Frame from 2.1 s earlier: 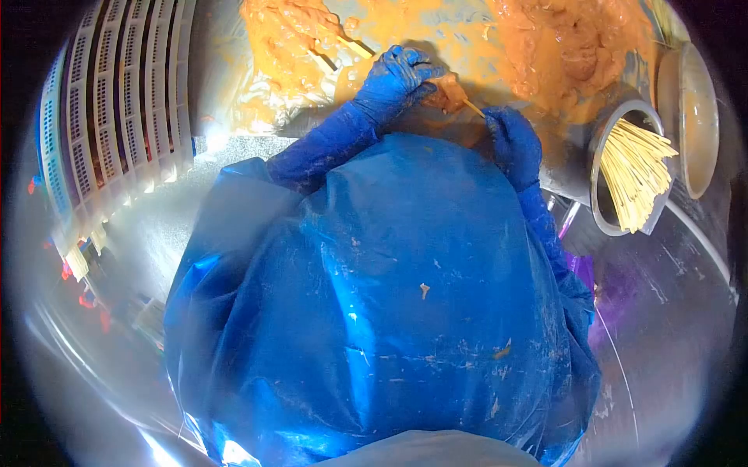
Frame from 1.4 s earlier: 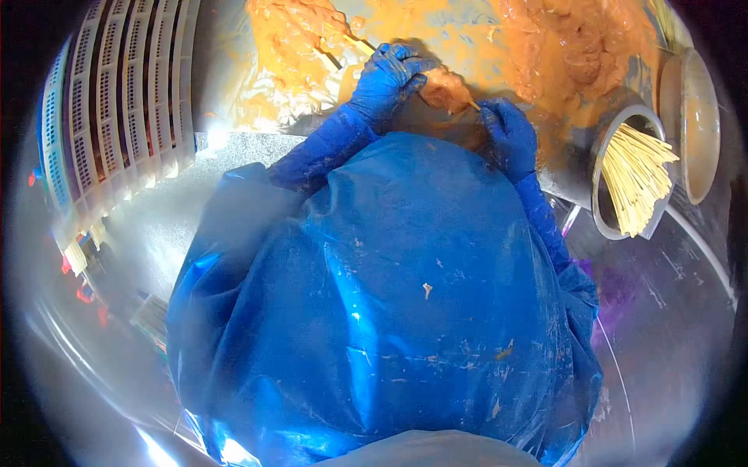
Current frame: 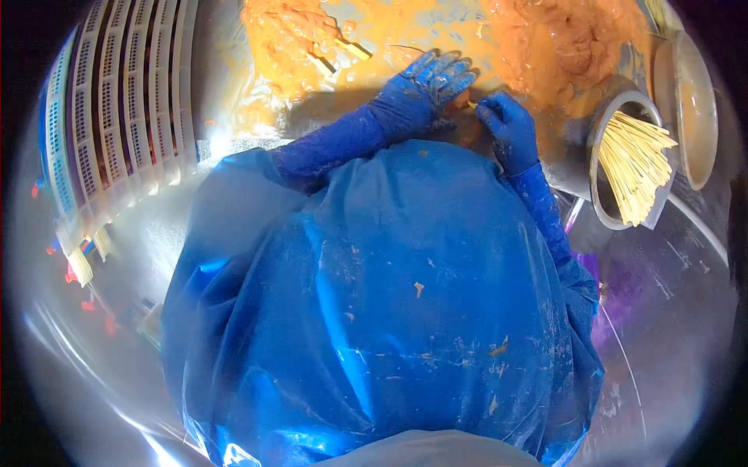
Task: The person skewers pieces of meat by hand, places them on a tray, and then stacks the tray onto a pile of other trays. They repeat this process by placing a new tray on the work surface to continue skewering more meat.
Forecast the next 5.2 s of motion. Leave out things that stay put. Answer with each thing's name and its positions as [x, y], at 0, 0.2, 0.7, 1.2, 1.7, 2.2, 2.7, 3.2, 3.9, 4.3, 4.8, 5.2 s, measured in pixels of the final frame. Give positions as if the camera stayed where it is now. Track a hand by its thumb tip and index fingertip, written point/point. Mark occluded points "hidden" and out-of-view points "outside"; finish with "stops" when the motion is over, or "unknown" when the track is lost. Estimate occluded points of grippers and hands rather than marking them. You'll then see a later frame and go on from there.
meat on a bamboo skewer: [458, 100] [415, 59] [436, 72] hidden hidden hidden hidden hidden hidden hidden hidden hidden
marinated meat strip: [317, 26] [317, 26] [317, 26] [317, 26] [317, 26] [337, 6] [427, 77] [428, 75] [433, 74] [439, 81] stops
bamboo skewer: [353, 49] [353, 49] [353, 49] [353, 49] [345, 45] [383, 52] [454, 96] [457, 103] [481, 112] [483, 112] [481, 109] [483, 106]
left hand: [456, 105]/[476, 73] [466, 113]/[485, 83] [299, 82]/[297, 63] [247, 90]/[248, 71] [230, 65]/[234, 42] [273, 31]/[297, 9] [411, 84]/[416, 69] [411, 82]/[422, 67] [418, 77]/[428, 61] [429, 82]/[443, 65] [433, 85]/[447, 71] [432, 84]/[448, 70]
right hand: [480, 110]/[482, 110] [481, 108]/[480, 104] [492, 107]/[486, 103] outside [345, 52]/[355, 47] [392, 72]/[396, 70] [470, 108]/[473, 106] [472, 114]/[460, 103] [518, 142]/[515, 138] [518, 144]/[518, 140] [516, 135]/[513, 134] [521, 128]/[518, 129]

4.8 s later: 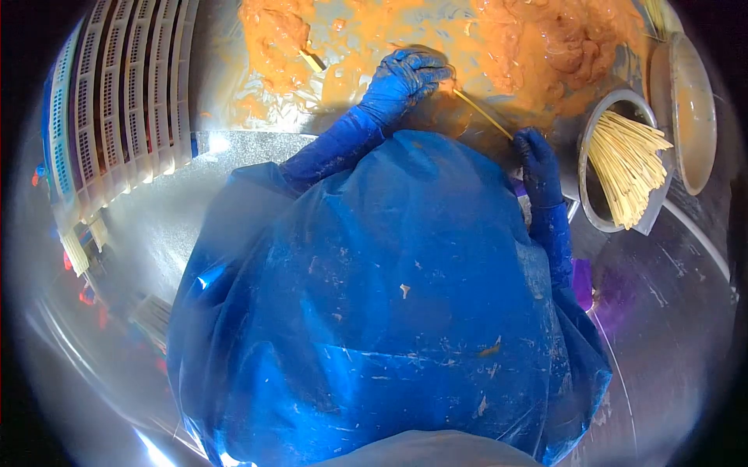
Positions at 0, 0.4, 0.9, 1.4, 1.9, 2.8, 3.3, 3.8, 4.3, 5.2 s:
marinated meat strip: [445, 85] [445, 85] [446, 85] [447, 83] [435, 76] [429, 74] [427, 74] stops
bamboo skewer: [484, 114] [484, 111] [486, 113] [484, 106] [479, 103] [469, 104] [457, 101] [451, 99] [445, 93] [451, 101]
left hand: [435, 88]/[448, 76] [434, 88]/[449, 75] [436, 88]/[451, 76] [435, 89]/[451, 77] [415, 80]/[427, 64] [405, 74]/[411, 58] [410, 75]/[418, 60] [391, 66]/[396, 55] [407, 77]/[417, 59] [397, 64]/[393, 25]
right hand: [517, 141]/[514, 140] [520, 134]/[517, 135] [520, 138]/[520, 138] [514, 128]/[513, 124] [512, 118]/[509, 116] [493, 117]/[493, 117] [476, 114]/[479, 117] [467, 111]/[470, 112] [454, 101]/[456, 104] [454, 101]/[455, 102]

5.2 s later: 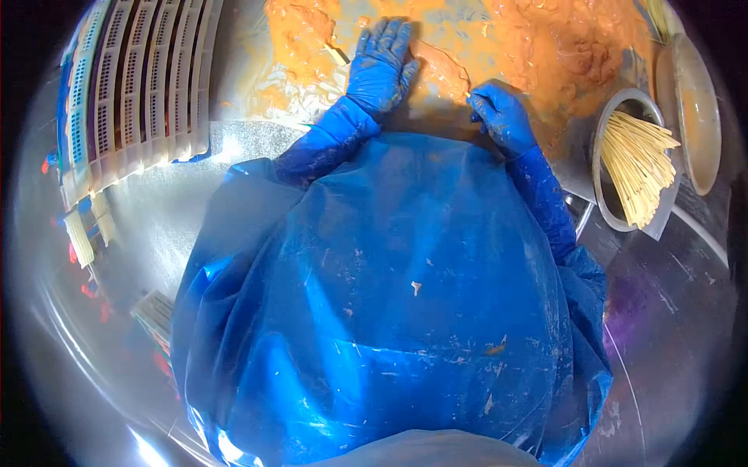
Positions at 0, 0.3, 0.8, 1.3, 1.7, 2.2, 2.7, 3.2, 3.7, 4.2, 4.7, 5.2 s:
marinated meat strip: [441, 71] [440, 68] [442, 66] [418, 39] [387, 50] [461, 46] [455, 46] [462, 70] [462, 72] [468, 79] [463, 75] [463, 72]
bamboo skewer: [469, 97] [469, 95] [474, 99] [455, 82] [431, 83] [481, 102] [484, 103] [485, 90] [490, 100] [509, 123] [500, 112] [498, 108]
left hand: [416, 61]/[414, 24] [404, 62]/[400, 29] [394, 62]/[393, 45] [430, 62]/[445, 42] [361, 43]/[385, 26] [398, 19]/[418, 3] [444, 39]/[460, 20] [441, 60]/[444, 46] [442, 60]/[447, 51] [444, 62]/[450, 50] stops
right hand: [471, 100]/[471, 101] [473, 97]/[473, 98] [482, 109]/[474, 106] [458, 93]/[455, 91] [438, 92]/[438, 93] [470, 102]/[462, 108] [473, 108]/[462, 113] [488, 95]/[491, 98] [500, 109]/[490, 96] [530, 146]/[523, 138] [521, 136]/[513, 129] [520, 130]/[513, 126]

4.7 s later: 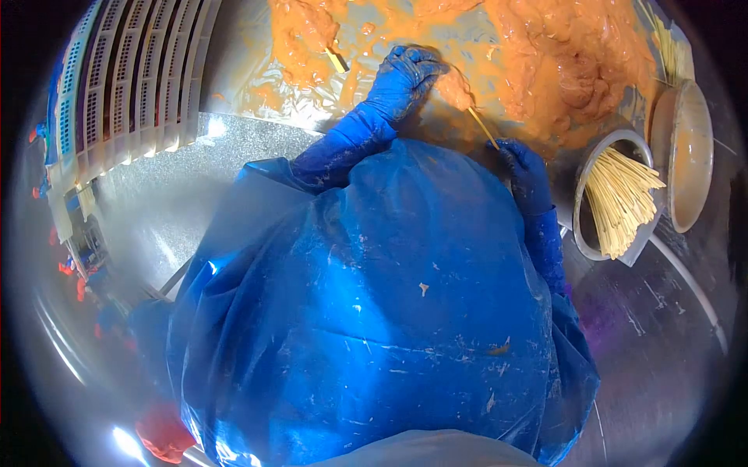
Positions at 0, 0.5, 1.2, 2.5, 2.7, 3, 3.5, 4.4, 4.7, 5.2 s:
marinated meat strip: [453, 89] [453, 86] [453, 87] [438, 74] [445, 80] [443, 79] [441, 77] [433, 50] [430, 72] [450, 84]
bamboo skewer: [484, 128] [482, 124] [476, 115] [473, 109] [473, 108] [471, 104] [479, 101] [466, 91] [463, 96] [485, 107]
left hand: [436, 80]/[447, 68] [436, 78]/[447, 67] [435, 81]/[448, 66] [474, 148]/[502, 112] [366, 75]/[361, 50] [398, 109]/[409, 90] [404, 34]/[411, 13] [434, 35]/[443, 37] [407, 41]/[407, 27] [439, 75]/[447, 69]
right hand: [502, 155]/[495, 146] [501, 149]/[495, 143] [490, 130]/[482, 126] [481, 125]/[478, 119] [488, 127]/[484, 121] [487, 125]/[483, 120] [502, 120]/[498, 114] [478, 113]/[463, 112] [475, 113]/[467, 117] [502, 125]/[500, 131]

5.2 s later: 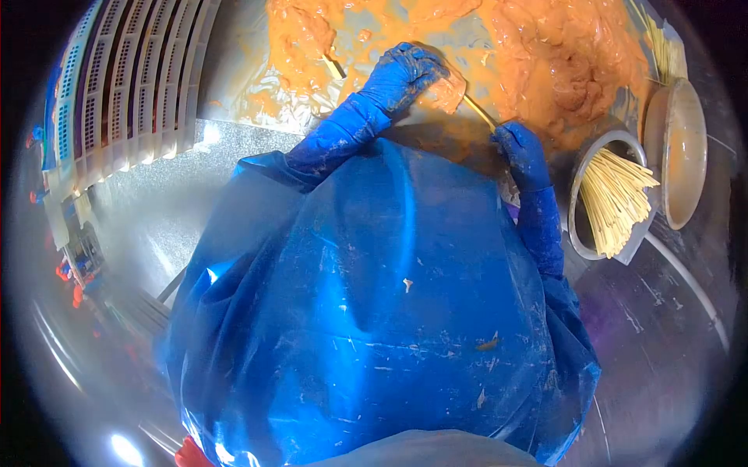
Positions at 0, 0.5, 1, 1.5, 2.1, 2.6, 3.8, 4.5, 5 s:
marinated meat strip: [445, 90] [453, 90] [469, 101] [454, 87] [459, 89] [467, 93] [453, 85] [449, 81] [442, 74]
bamboo skewer: [480, 112] [505, 148] [540, 139] [518, 132] [498, 134] [491, 130] [487, 117] [482, 108] [479, 103]
left hand: [435, 81]/[443, 75] [433, 79]/[441, 70] [477, 111]/[495, 76] [428, 81]/[445, 72] [443, 80]/[451, 71] [458, 91]/[469, 88] [441, 77]/[454, 66] [441, 74]/[452, 62] [429, 73]/[436, 54]
right hand: [498, 130]/[495, 135] [530, 185]/[528, 188] [530, 189]/[524, 187] [531, 174]/[533, 172] [522, 172]/[524, 174] [512, 165]/[515, 168] [513, 146]/[512, 148] [507, 130]/[506, 133] [504, 126]/[503, 131]

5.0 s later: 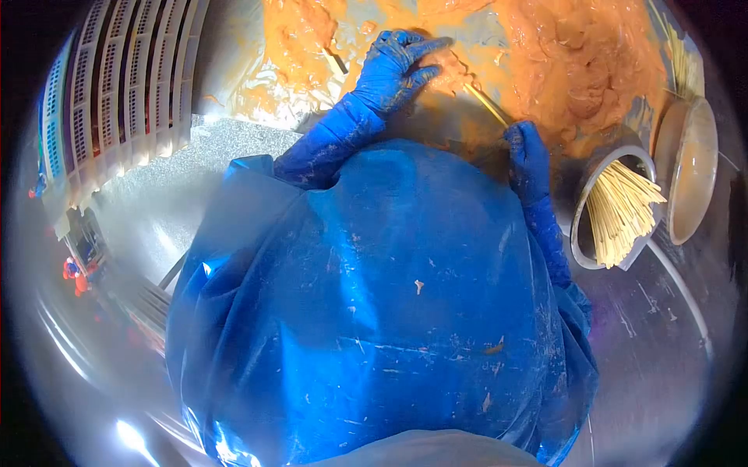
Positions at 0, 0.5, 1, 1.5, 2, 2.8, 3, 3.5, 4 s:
marinated meat strip: [449, 72] [446, 70] [440, 67] [441, 66] [444, 66] [471, 88] [471, 86] [471, 80] [463, 76]
bamboo skewer: [487, 104] [479, 101] [476, 98] [470, 96] [472, 89] [482, 83] [484, 87] [491, 97] [494, 109]
left hand: [435, 71]/[444, 50] [433, 67]/[445, 48] [423, 56]/[432, 38] [420, 55]/[432, 39] [426, 60]/[436, 42] [470, 109]/[481, 62] [481, 119]/[498, 75] [455, 83]/[468, 57] [404, 95]/[398, 55]
right hand: [512, 131]/[511, 135] [501, 126]/[504, 128] [492, 120]/[494, 124] [484, 118]/[488, 121] [487, 101]/[491, 107] [484, 93]/[490, 94] [485, 90]/[490, 89] [504, 113]/[497, 104] [504, 125]/[504, 113]

